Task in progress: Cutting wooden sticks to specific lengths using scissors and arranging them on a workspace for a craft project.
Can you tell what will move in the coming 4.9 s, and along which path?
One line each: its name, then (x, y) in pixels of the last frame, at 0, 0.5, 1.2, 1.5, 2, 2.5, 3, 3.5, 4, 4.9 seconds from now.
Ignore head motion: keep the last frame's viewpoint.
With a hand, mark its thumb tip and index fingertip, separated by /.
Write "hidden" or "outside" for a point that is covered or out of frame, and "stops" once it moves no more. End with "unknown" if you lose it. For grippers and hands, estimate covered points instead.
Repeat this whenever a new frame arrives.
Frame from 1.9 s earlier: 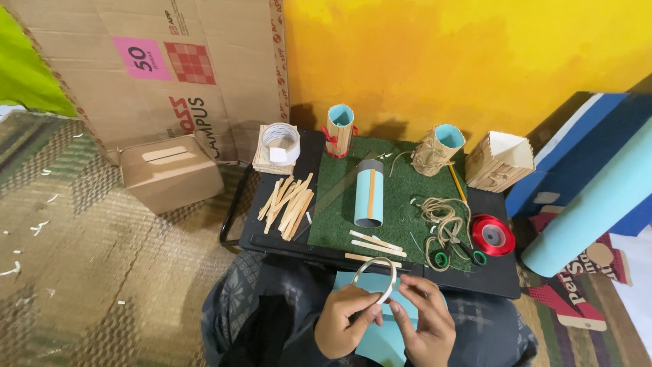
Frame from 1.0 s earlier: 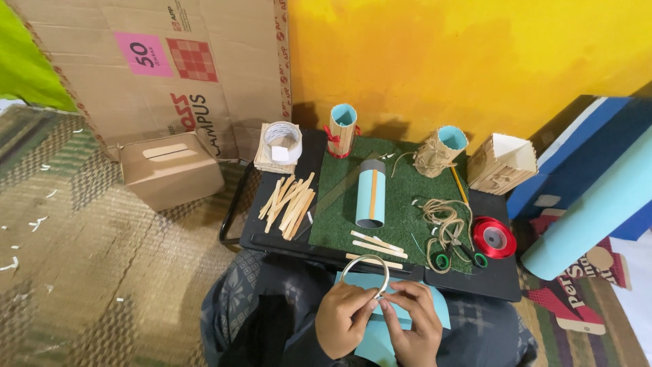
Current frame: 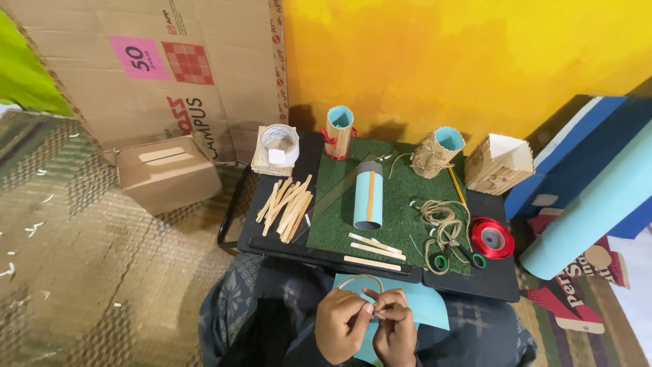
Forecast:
left hand: (370, 308)/(367, 319) (326, 288)/(317, 298) (372, 292)/(377, 261) stops
right hand: (375, 308)/(383, 312) (416, 279)/(443, 263) (397, 269)/(407, 261) (396, 268)/(411, 260) (397, 268)/(415, 261) (397, 266)/(413, 260) (396, 267)/(411, 257) (403, 267)/(412, 263) (398, 266)/(414, 262) (394, 268)/(405, 263)

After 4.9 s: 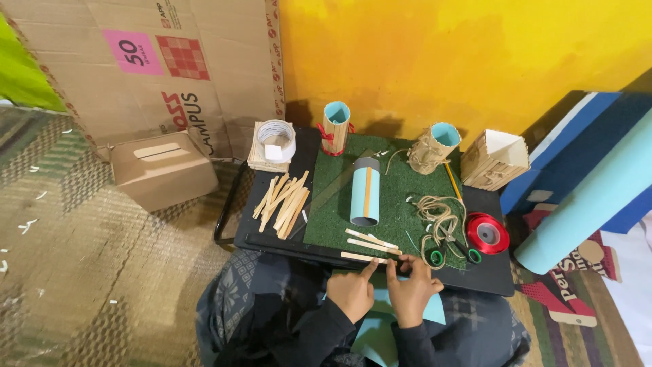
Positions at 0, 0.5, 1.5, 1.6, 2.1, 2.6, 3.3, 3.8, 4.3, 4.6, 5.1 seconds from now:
thin white tape roll: hidden hidden hidden hidden hidden (358, 297) (324, 303) stops
green-handled scissors: (450, 249) (450, 249) (457, 252) (458, 251) (460, 250) (465, 248) (470, 252) stops
tangled bundle of jute twine: (439, 218) (439, 218) (439, 218) (439, 218) (439, 218) (439, 218) (446, 205) (447, 215) (445, 218) (442, 216) (426, 208)
small white tape scrap: (410, 200) (410, 200) (410, 200) (410, 200) (410, 200) (410, 200) (410, 200) (428, 202) (445, 204) hidden hidden
left hand: (364, 285)/(370, 259) (366, 285)/(371, 258) (363, 283)/(372, 260) (362, 283)/(372, 260) (361, 283)/(372, 259) (356, 274)/(365, 250) (331, 281)/(336, 288) stops
right hand: (390, 264)/(401, 259) (388, 264)/(399, 256) (449, 263)/(463, 247) (452, 263)/(463, 247) (464, 264)/(464, 250) (469, 255)/(476, 244) (456, 227)/(455, 199) (431, 230)/(424, 221) (449, 215)/(443, 202) (443, 206)/(439, 195) (420, 180)/(412, 171)

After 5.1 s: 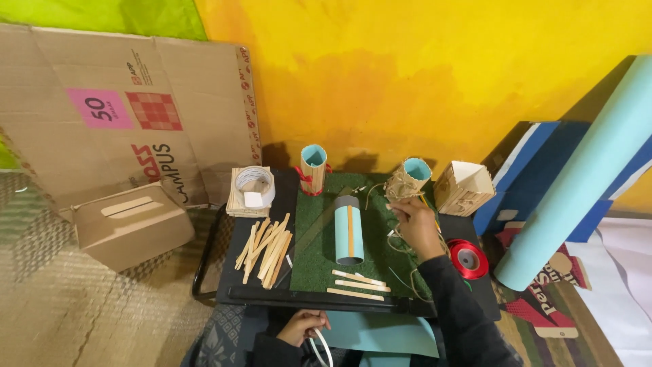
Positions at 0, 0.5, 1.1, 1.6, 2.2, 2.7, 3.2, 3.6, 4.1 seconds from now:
thin white tape roll: (320, 348) (321, 348) (321, 346) (321, 344) (322, 343) (378, 343) (428, 304) (434, 311) (436, 317)
tangled bundle of jute twine: (410, 241) (430, 248) (425, 239) (434, 243) (437, 235) (432, 255) (435, 260) (432, 256) (435, 251)
small white tape scrap: hidden hidden hidden hidden hidden (441, 241) (446, 251) (451, 227) (482, 173)
left hand: (323, 319)/(328, 327) (324, 320)/(327, 328) (326, 321)/(329, 328) (326, 321)/(329, 329) (327, 323)/(331, 328) (382, 317)/(393, 297) (432, 273)/(405, 243) (431, 280)/(438, 288) (428, 283)/(420, 270)
right hand: (400, 213)/(392, 206) (387, 235)/(393, 232) (413, 202)/(413, 198) (458, 190)/(460, 187) (474, 181)/(478, 179) (437, 243)/(429, 238) (431, 253)/(425, 248) (435, 235)/(432, 232) (480, 177)/(484, 176)

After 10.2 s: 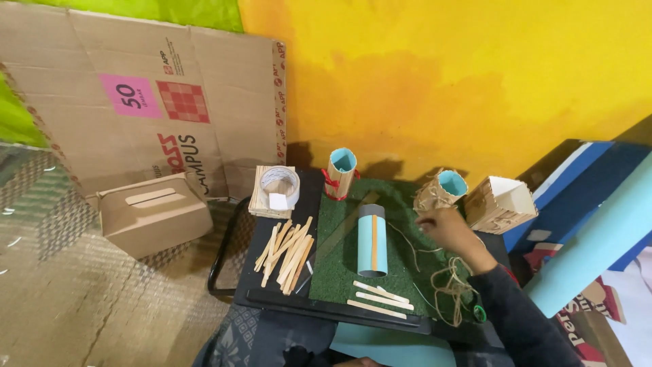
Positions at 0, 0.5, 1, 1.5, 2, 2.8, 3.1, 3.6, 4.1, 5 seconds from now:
thin white tape roll: hidden hidden (363, 348) (371, 335) (347, 340) (337, 331) (354, 320) (367, 334) (365, 338) (360, 343)
tangled bundle of jute twine: (451, 285) (451, 285) (451, 285) (451, 285) (470, 295) (452, 243) (462, 253) stops
right hand: (424, 229)/(419, 225) (523, 197)/(526, 186) (456, 276)/(460, 265) (435, 314)/(452, 296) (454, 268)/(448, 259) (450, 248)/(455, 235) (395, 322)/(396, 307) (382, 365)/(384, 355) outside/(392, 356) outside

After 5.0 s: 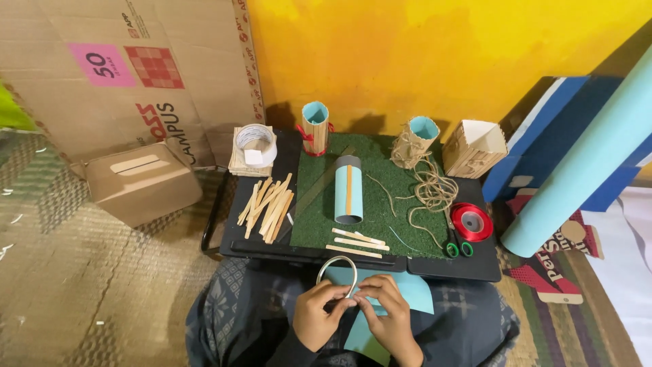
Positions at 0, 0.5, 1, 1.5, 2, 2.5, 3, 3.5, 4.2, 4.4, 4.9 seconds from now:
thin white tape roll: (337, 277) (334, 281) (335, 285) (327, 276) (334, 286) (330, 288) (333, 288) (333, 284) (330, 283) (330, 282) (319, 277)
green-handled scissors: (455, 242) (455, 242) (456, 248) (376, 308) (368, 302) (365, 302) (372, 298) (357, 320) (357, 319) (357, 318) (384, 294)
left hand: (352, 303)/(350, 290) (341, 296)/(337, 291) (330, 289)/(334, 288) (333, 292)/(333, 284) (345, 310)/(349, 303) (343, 307)/(344, 306) (339, 301)/(340, 296) (336, 297)/(336, 290) (337, 298)/(334, 293) (336, 298)/(334, 294) (321, 291)/(320, 282)
right hand: (355, 300)/(357, 296) (462, 252)/(465, 242) (462, 262)/(464, 250) (384, 335)/(379, 306) (356, 312)/(376, 296) (357, 309)/(373, 298) (366, 308)/(378, 287) (354, 341)/(358, 313) (356, 341)/(358, 318) (357, 342)/(359, 320) (387, 315)/(391, 297)

